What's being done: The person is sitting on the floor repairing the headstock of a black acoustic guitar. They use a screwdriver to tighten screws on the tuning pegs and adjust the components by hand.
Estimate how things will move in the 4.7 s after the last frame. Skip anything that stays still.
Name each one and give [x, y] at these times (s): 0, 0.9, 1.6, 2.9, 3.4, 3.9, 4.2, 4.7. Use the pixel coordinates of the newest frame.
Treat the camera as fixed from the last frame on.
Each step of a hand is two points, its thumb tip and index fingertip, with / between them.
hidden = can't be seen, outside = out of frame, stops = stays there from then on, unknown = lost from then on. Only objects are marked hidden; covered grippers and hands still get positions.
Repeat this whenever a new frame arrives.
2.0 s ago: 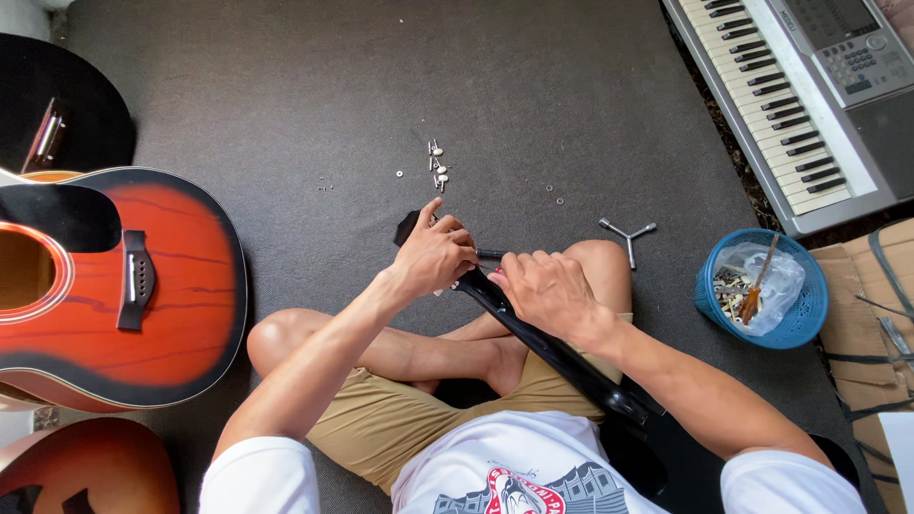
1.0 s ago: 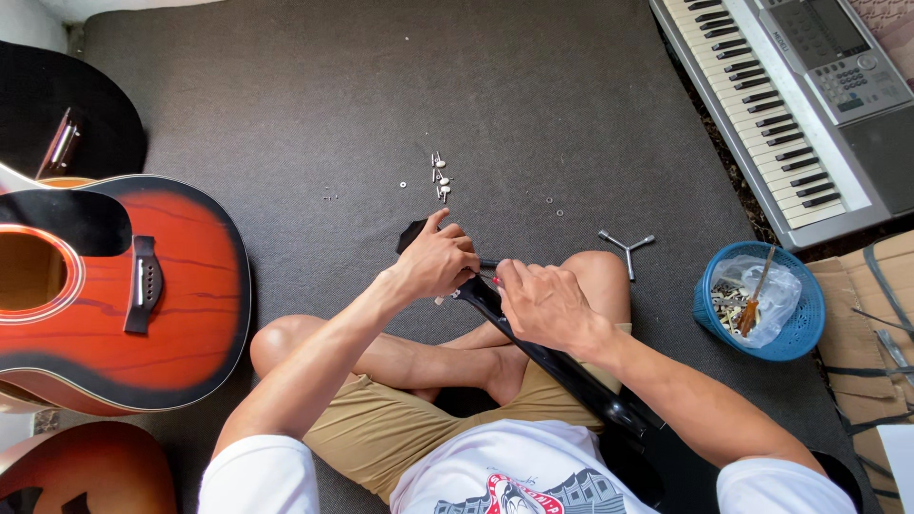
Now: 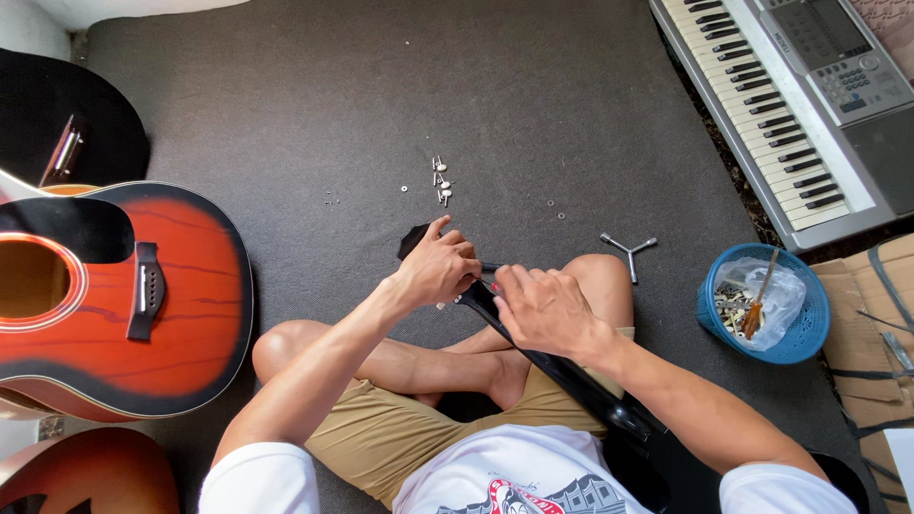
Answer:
black acoustic guitar with white tuning pegs: [597, 400] [583, 390] [583, 390] [583, 390] [579, 391] stops
red-handled screwdriver: [496, 287] [589, 239] [583, 224] [522, 300] [512, 277] [502, 266] [494, 265] [486, 264]
left hand: [473, 281]/[473, 275] [447, 180]/[445, 178] [453, 157]/[451, 155] [453, 302]/[460, 301] [474, 261]/[472, 261] [475, 261]/[469, 260] [472, 264]/[466, 262] [465, 263]/[464, 262]
right hand: [496, 301]/[504, 284] [592, 246]/[596, 241] [589, 229]/[581, 220] [529, 302]/[525, 300] [515, 279]/[509, 278] [502, 267]/[502, 267] [498, 271]/[496, 269] [492, 267]/[493, 270]

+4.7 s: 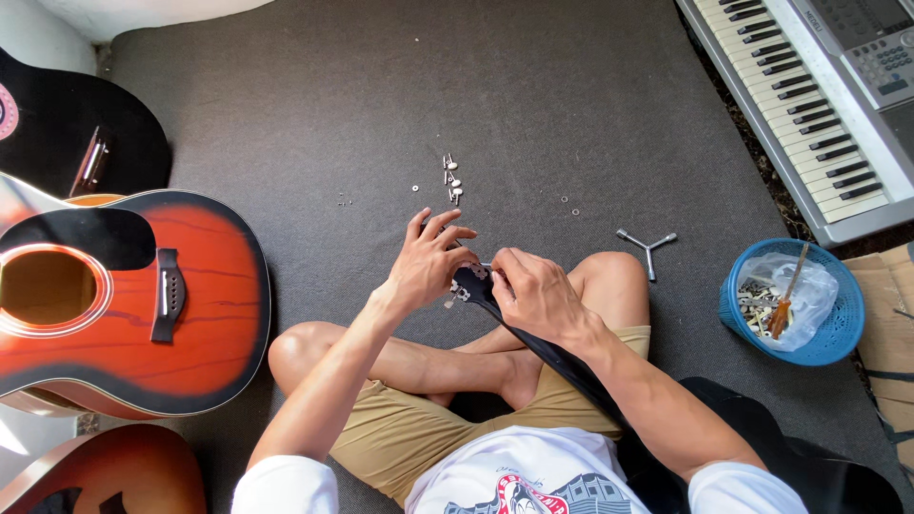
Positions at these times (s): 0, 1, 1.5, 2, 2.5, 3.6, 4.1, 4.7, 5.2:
left hand: [474, 265]/[473, 264] [469, 268]/[465, 265] [468, 269]/[465, 264] [457, 256]/[448, 215] [467, 266]/[448, 221] stops
right hand: [497, 271]/[499, 274] [503, 277]/[505, 274] [498, 282]/[509, 272] [495, 283]/[502, 278] [485, 290]/[489, 274] [485, 278]/[492, 273] stops

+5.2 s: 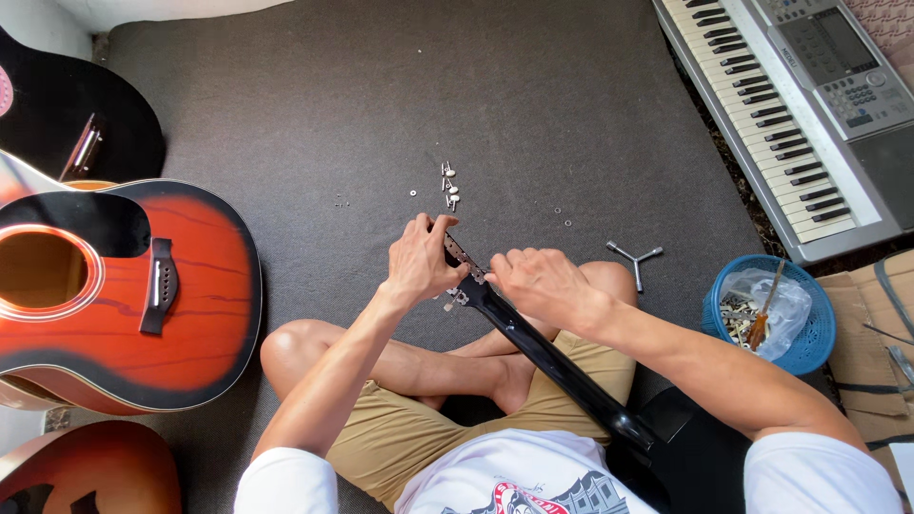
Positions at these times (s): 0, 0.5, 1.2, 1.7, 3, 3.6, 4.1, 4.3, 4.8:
right hand: [492, 273]/[508, 274] [486, 278]/[501, 275] [492, 282]/[499, 275] [494, 281]/[501, 275] [501, 281]/[499, 278] [514, 279]/[500, 270] [506, 284]/[499, 282] [506, 292]/[496, 288] [502, 283]/[496, 282]

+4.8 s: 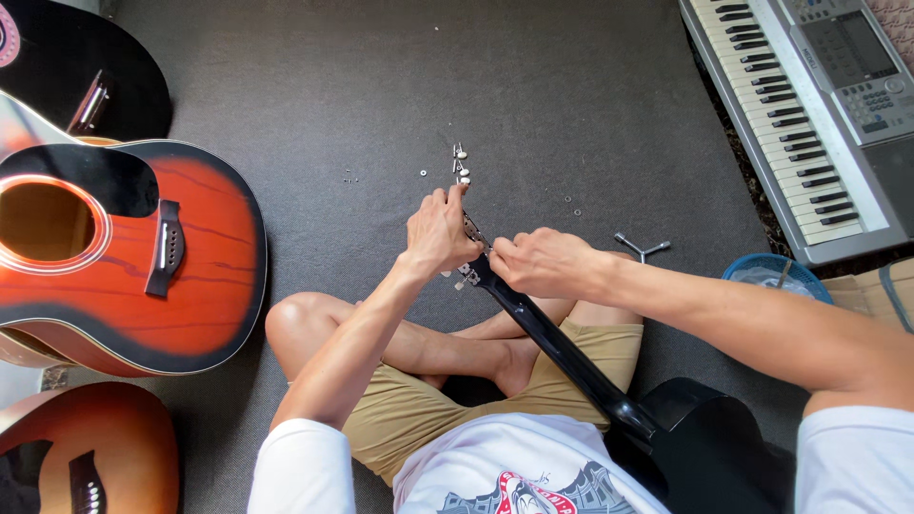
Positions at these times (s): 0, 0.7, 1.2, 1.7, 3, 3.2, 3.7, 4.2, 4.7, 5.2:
red-handled screwdriver: [490, 250] [492, 248] [491, 251] [492, 251] [495, 252] [512, 255] [524, 262] stops
left hand: [475, 246]/[463, 189] [477, 246]/[464, 188] [475, 246]/[465, 183] [472, 237]/[469, 221] [478, 246]/[477, 229] stops
right hand: [516, 260]/[510, 259] [519, 260]/[510, 255] [515, 262]/[513, 260] [521, 261]/[515, 257] [515, 265]/[511, 263] [526, 257]/[526, 257] [533, 270]/[537, 274] [532, 269]/[535, 271] [535, 278]/[532, 274] [530, 277]/[536, 256]

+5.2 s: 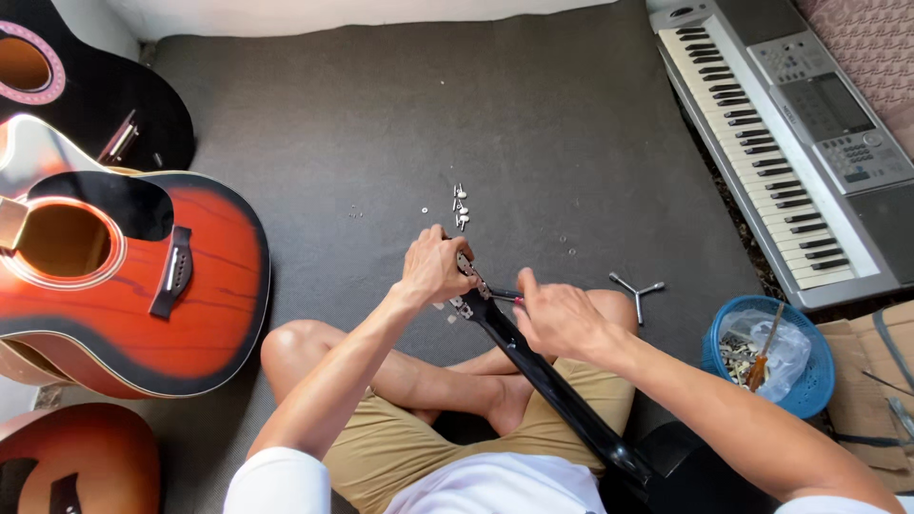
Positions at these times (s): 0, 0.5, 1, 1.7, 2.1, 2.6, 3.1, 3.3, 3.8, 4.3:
black acoustic guitar with white tuning pegs: [586, 423] [583, 415] [582, 413] [577, 406] [574, 403] [561, 391] [569, 398] [573, 404] [519, 357] [574, 399]
red-handled screwdriver: [517, 301] [501, 299] [499, 297] [506, 297] [506, 296] [507, 299] [503, 297] [501, 300] [517, 291] [534, 280]
left hand: [479, 279]/[469, 261] [480, 279]/[469, 260] [481, 277]/[470, 257] [462, 240]/[457, 238] [456, 242]/[459, 238] [456, 244]/[460, 238] [456, 242]/[459, 234] [457, 248]/[460, 239] [449, 242]/[450, 235] [463, 246]/[460, 236]
right hand: [518, 312]/[524, 291] [521, 314]/[518, 311] [514, 312]/[517, 312] [522, 313]/[516, 304] [530, 310]/[523, 306] [534, 314]/[523, 311] [525, 310]/[520, 308] [527, 313]/[517, 317] [512, 310]/[496, 303] [543, 284]/[541, 278]

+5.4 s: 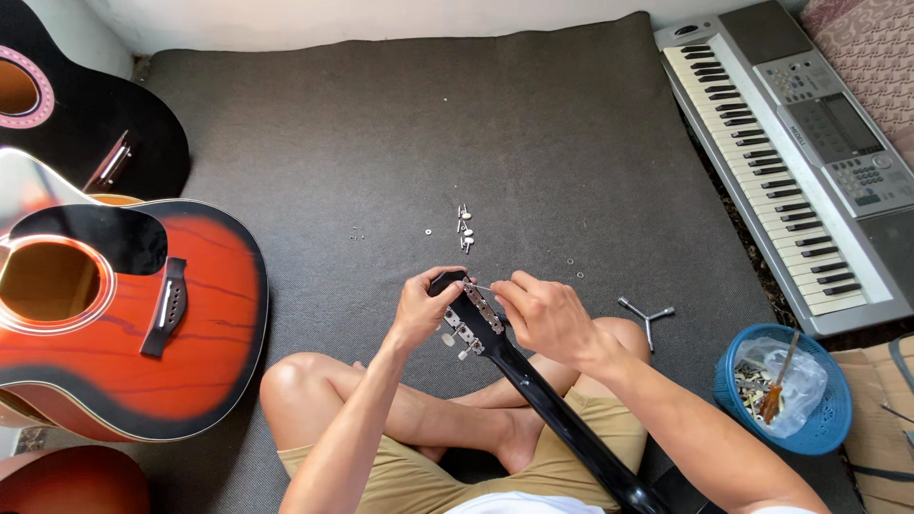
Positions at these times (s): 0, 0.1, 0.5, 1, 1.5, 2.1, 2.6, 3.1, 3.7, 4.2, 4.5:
black acoustic guitar with white tuning pegs: [591, 450] [590, 450] [589, 450] [584, 448] [582, 449] [577, 451] [575, 453] [575, 448] [593, 432] [606, 420] [605, 421]
red-handled screwdriver: [494, 291] [492, 292] [472, 286] [468, 283] [466, 287] [469, 284] [470, 287] [473, 286] [565, 265] [568, 290] [565, 296]
right hand: [502, 297]/[497, 294] [503, 296]/[496, 292] [490, 296]/[483, 295] [486, 295]/[489, 298] [490, 297]/[489, 300] [492, 290]/[492, 289] [489, 294]/[493, 298] [496, 303]/[489, 302] [571, 267]/[565, 269] [572, 296]/[570, 293] [568, 300]/[567, 296]

